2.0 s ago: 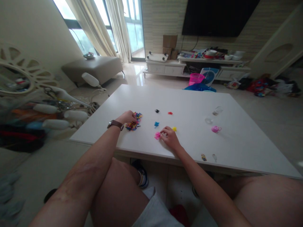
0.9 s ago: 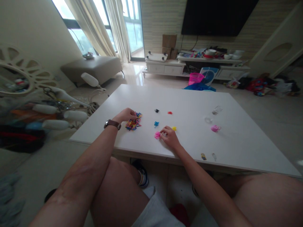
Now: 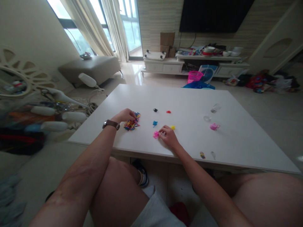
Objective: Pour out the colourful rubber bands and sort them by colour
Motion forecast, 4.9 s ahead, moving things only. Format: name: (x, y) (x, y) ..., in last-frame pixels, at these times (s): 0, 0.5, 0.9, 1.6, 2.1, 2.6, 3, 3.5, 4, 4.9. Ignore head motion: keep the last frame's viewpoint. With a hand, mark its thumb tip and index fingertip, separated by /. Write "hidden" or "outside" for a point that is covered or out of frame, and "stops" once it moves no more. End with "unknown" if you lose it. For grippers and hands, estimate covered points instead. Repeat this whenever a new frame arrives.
red rubber band: hidden hidden hidden (140, 129) (148, 129) (156, 131) (159, 129) (170, 111) hidden hidden
left hand: (134, 120)/(135, 120) (136, 129)/(138, 129) (137, 131)/(137, 129) (137, 131)/(138, 130) (146, 132)/(146, 132) (153, 133)/(154, 134) (155, 130)/(156, 131) (153, 126)/(154, 127) (158, 125)/(157, 125) (161, 127)/(160, 127)
right hand: (160, 134)/(159, 135) (160, 133)/(159, 135) (160, 133)/(159, 135) (160, 133)/(159, 134) (159, 133)/(158, 133) (158, 133)/(157, 133) (162, 129)/(162, 130) (170, 110)/(171, 111) (165, 122)/(166, 123) (158, 130)/(157, 131)

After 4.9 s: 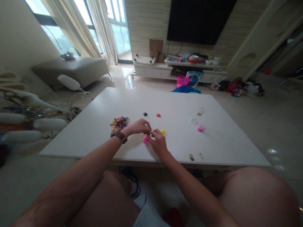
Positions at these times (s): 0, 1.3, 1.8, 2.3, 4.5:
left hand: (151, 131)/(150, 132) (146, 128)/(145, 129) (145, 128)/(145, 128) (141, 118)/(141, 119) (118, 128)/(117, 128)
right hand: (148, 135)/(147, 136) (165, 132)/(163, 132) stops

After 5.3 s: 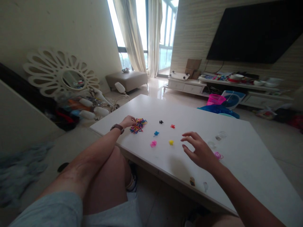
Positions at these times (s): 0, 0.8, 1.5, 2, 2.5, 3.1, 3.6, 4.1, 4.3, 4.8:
small bunch of red, orange and yellow rubber bands: hidden (169, 135) (184, 148) (183, 148) (182, 148) (169, 137) (172, 140) (182, 144) stops
left hand: (139, 125)/(137, 124) (170, 134)/(169, 133) (187, 149)/(184, 147) (186, 149)/(185, 148) (185, 148)/(184, 148) (167, 139)/(169, 142) (175, 140)/(175, 139) (185, 143)/(183, 142) (186, 145)/(184, 144) (184, 143)/(183, 142)
right hand: (185, 145)/(181, 143) (184, 147)/(183, 145) (188, 146)/(185, 149) (189, 146)/(185, 147) (189, 145)/(185, 146) (189, 144)/(187, 144) (188, 145)/(186, 146) (183, 149)/(184, 148) (183, 148)/(184, 149) (186, 144)/(186, 144)

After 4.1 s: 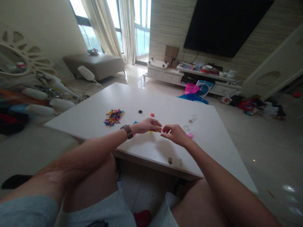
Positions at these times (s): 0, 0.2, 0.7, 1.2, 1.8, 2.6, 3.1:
small bunch of red, orange and yellow rubber bands: (160, 130) (160, 131) (161, 130) (149, 117) (156, 121) (162, 133) (161, 128)
left hand: (162, 129)/(161, 128) (163, 130)/(163, 130) (162, 129)/(162, 128) (152, 115)/(149, 115) (158, 121)/(157, 118) (162, 136)/(164, 133) (162, 130)/(162, 129)
right hand: (162, 134)/(162, 134) (162, 134)/(162, 135) (165, 130)/(164, 130) (168, 130)/(167, 131) (166, 129)/(166, 130) (165, 132)/(163, 134) (166, 129)/(163, 130)

